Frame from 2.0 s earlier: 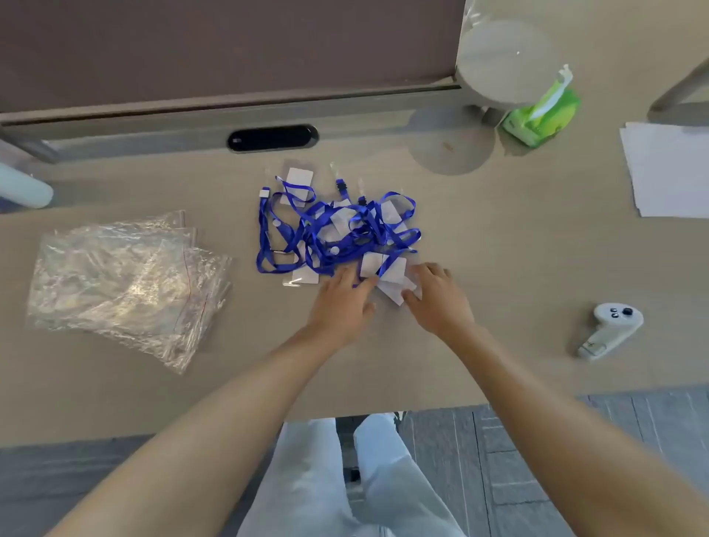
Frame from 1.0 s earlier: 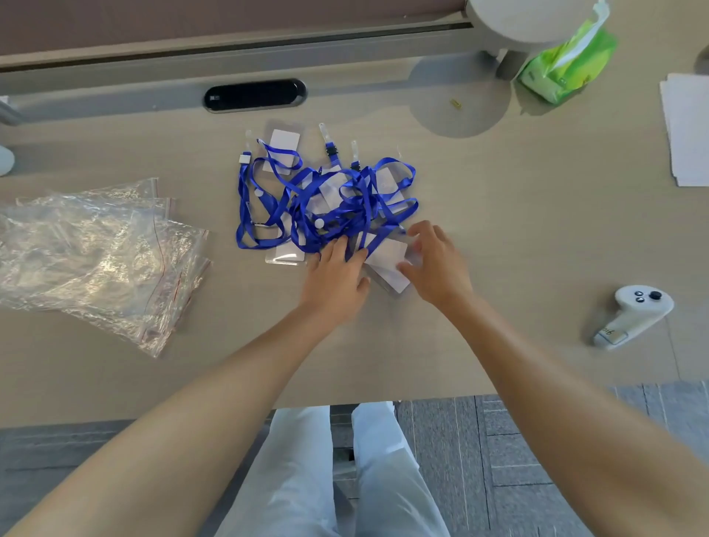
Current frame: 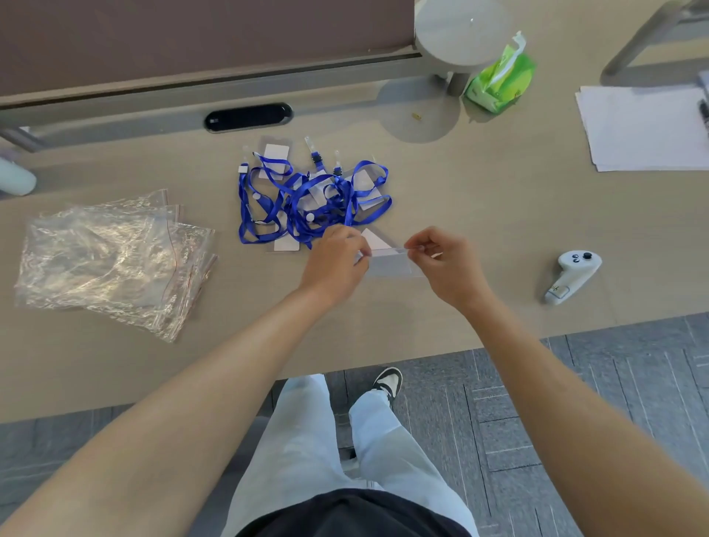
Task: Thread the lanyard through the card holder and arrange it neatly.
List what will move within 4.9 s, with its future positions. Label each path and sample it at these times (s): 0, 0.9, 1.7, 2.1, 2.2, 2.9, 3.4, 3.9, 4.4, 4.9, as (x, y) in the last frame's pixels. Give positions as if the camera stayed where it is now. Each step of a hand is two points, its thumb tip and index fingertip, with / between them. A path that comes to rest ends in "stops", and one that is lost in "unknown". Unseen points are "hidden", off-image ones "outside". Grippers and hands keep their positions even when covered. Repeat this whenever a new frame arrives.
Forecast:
clear card holder with white card: (384, 264) (297, 258) (289, 281) (277, 367) (285, 372) (268, 339) (288, 274) (292, 254) (275, 234) (269, 209)
blue lanyard: (348, 204) (344, 233) (347, 258) (328, 299) (319, 312) (288, 308) (311, 273) (316, 261) (309, 244) (289, 222)
left hand: (363, 257)/(366, 255) (278, 252)/(287, 250) (271, 271)/(282, 270) (262, 349)/(274, 350) (269, 355)/(282, 356) (253, 319)/(260, 320) (286, 261)/(286, 249) (292, 239)/(293, 229) (275, 222)/(279, 215) (266, 198)/(267, 192)
right hand: (415, 253)/(409, 251) (347, 254)/(353, 248) (358, 275)/(354, 275) (326, 331)/(323, 325) (315, 345)/(309, 345) (276, 334)/(272, 329) (293, 260)/(289, 256) (294, 240)/(291, 233) (317, 235)/(304, 227) (288, 229)/(275, 249)

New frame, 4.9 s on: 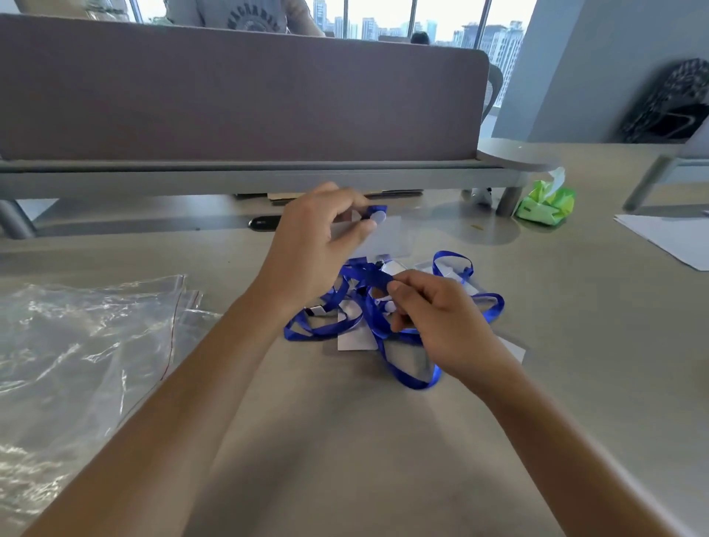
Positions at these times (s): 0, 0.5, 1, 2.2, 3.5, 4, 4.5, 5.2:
clear card holder with white card: (374, 239) (405, 267) (420, 293) (389, 227) (419, 300) (422, 294) stops
blue lanyard: (379, 288) (437, 288) (417, 272) (379, 256) (404, 294) (406, 289) (412, 285) (415, 289)
left hand: (376, 218)/(372, 218) (394, 250)/(404, 240) (415, 267)/(425, 262) (368, 213)/(373, 214) (405, 271)/(408, 265) (405, 266)/(411, 264) (405, 264)/(412, 262) (409, 271)/(416, 270)
right hand: (393, 282)/(376, 307) (421, 225)/(425, 234) (433, 231)/(427, 229) (411, 300)/(407, 309) (438, 267)/(421, 262) (442, 253)/(427, 233) (440, 249)/(458, 245) (439, 244)/(459, 253)

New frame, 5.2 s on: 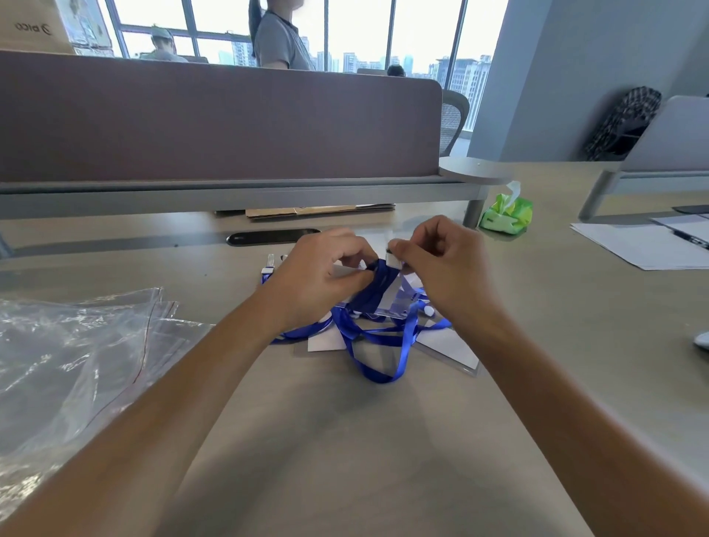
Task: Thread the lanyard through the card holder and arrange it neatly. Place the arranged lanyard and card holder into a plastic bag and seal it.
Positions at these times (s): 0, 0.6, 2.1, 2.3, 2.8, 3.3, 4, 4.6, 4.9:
clear card holder with white card: (382, 293) (388, 303) (179, 357) (173, 355) (178, 362) (197, 360) (198, 426) (213, 421) (235, 426)
blue lanyard: (373, 287) (371, 294) (158, 351) (157, 348) (164, 355) (192, 354) (211, 420) (199, 415) (249, 420)
clear zip plastic bag: (71, 372) (71, 372) (71, 372) (71, 372) (46, 366) (83, 387) (83, 429) (185, 402) (245, 375)
left hand: (367, 270)/(373, 269) (368, 271)/(372, 270) (81, 388)/(42, 382) (120, 347)/(76, 357) (99, 344)/(111, 348) (161, 371)/(164, 370) (168, 398)/(189, 396) (200, 327)/(211, 325) (218, 266)/(228, 273)
right hand: (393, 245)/(411, 252) (388, 270)/(381, 265) (172, 320)/(178, 316) (178, 319)/(179, 316) (193, 323)/(193, 326) (214, 337)/(220, 339) (213, 451)/(231, 453) (267, 417)/(272, 426) (357, 329)/(353, 329)

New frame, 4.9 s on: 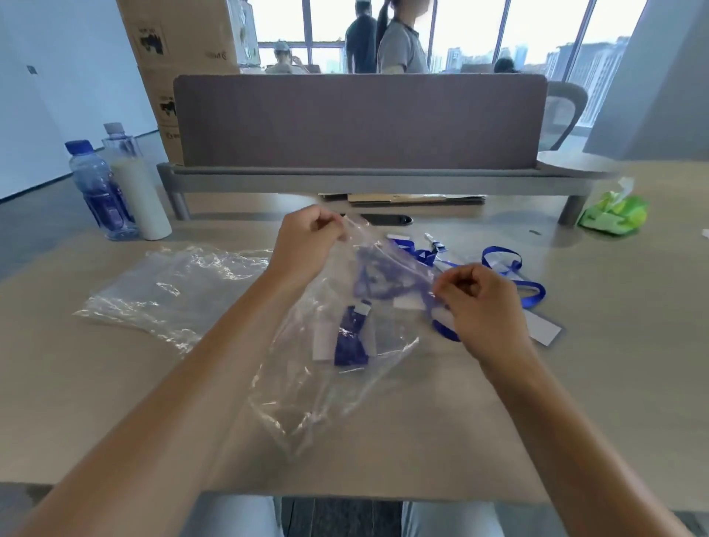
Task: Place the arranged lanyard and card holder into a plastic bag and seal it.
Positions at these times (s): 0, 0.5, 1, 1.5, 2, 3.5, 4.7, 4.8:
clear card holder with white card: (341, 339) (443, 284) (408, 251) (409, 243) (403, 247) (404, 252) (391, 231) (393, 230)
blue lanyard: (351, 337) (458, 272) (420, 241) (421, 233) (414, 238) (416, 243) (401, 222) (401, 221)
clear zip plastic bag: (338, 327) (428, 241) (405, 235) (409, 227) (403, 230) (404, 224) (388, 203) (388, 203)
left hand: (340, 223)/(347, 230) (424, 115)/(430, 122) (411, 157)/(415, 159) (422, 161)/(425, 164) (418, 163)/(421, 166) (402, 157)/(405, 161) (357, 131)/(359, 133) (354, 130)/(357, 132)
right hand: (440, 284)/(436, 283) (531, 136)/(524, 131) (422, 163)/(422, 163) (431, 164)/(431, 167) (429, 167)/(429, 174) (436, 174)/(435, 177) (452, 162)/(453, 165) (456, 160)/(457, 164)

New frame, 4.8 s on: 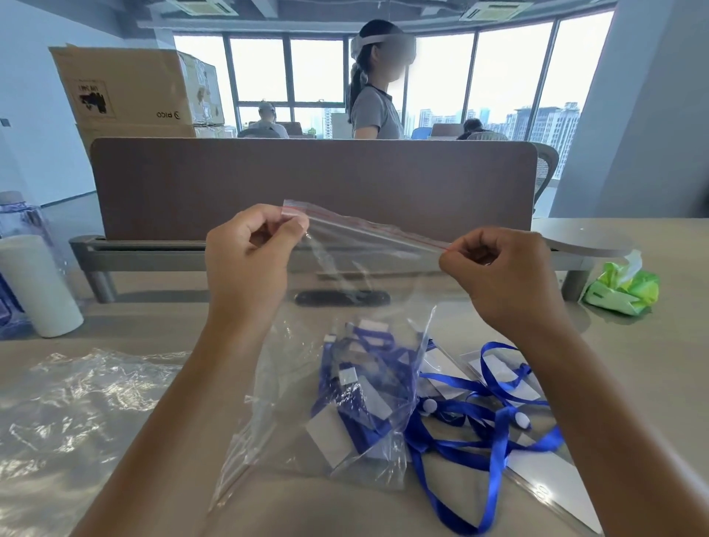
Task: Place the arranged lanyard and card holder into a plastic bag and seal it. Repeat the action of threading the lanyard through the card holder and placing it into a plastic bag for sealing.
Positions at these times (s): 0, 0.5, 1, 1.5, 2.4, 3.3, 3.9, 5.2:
clear card holder with white card: (345, 428) (345, 425) (353, 425) outside outside outside stops
blue lanyard: (359, 412) (359, 409) (366, 404) outside outside stops
clear zip plastic bag: (341, 352) (349, 351) (360, 340) outside outside outside stops
clear card holder with white card: (554, 485) (554, 485) (554, 485) (554, 485) (554, 485) (550, 473) (599, 521) outside
blue lanyard: hidden hidden hidden hidden hidden (527, 426) (514, 431) (565, 482)
left hand: (301, 217)/(305, 220) (307, 225)/(312, 225) (291, 210)/(310, 212) (427, 158)/(440, 164) (654, 372)/(648, 370) (527, 507)/(531, 472) (551, 510)/(551, 444) (569, 519)/(601, 497)
right hand: (443, 254)/(445, 261) (441, 254)/(447, 267) (469, 237)/(467, 246) outside outside (579, 533)/(605, 484) outside/(685, 522) outside

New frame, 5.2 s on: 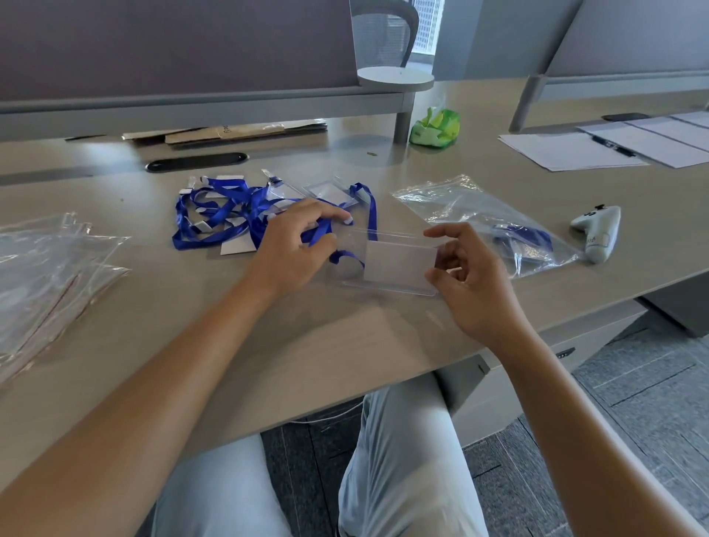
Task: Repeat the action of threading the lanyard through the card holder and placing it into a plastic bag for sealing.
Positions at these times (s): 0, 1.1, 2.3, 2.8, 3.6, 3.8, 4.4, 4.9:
clear card holder with white card: (397, 264) (314, 202) (255, 139) (136, 137) (241, 220) (242, 224) (228, 216) (264, 213)
blue lanyard: (341, 225) (328, 255) (333, 137) (212, 97) (285, 257) (265, 260) (277, 264) (272, 254)
left hand: (333, 235)/(350, 218) (271, 177)/(277, 174) (172, 104)/(181, 93) outside/(12, 90) (175, 203)/(182, 197) (181, 207)/(186, 201) (159, 206)/(165, 202) (201, 193)/(206, 187)
right hand: (432, 274)/(428, 236) (350, 184)/(363, 186) outside outside (325, 240)/(306, 220) (296, 266)/(283, 255) (299, 235)/(291, 234) (274, 147)/(262, 140)

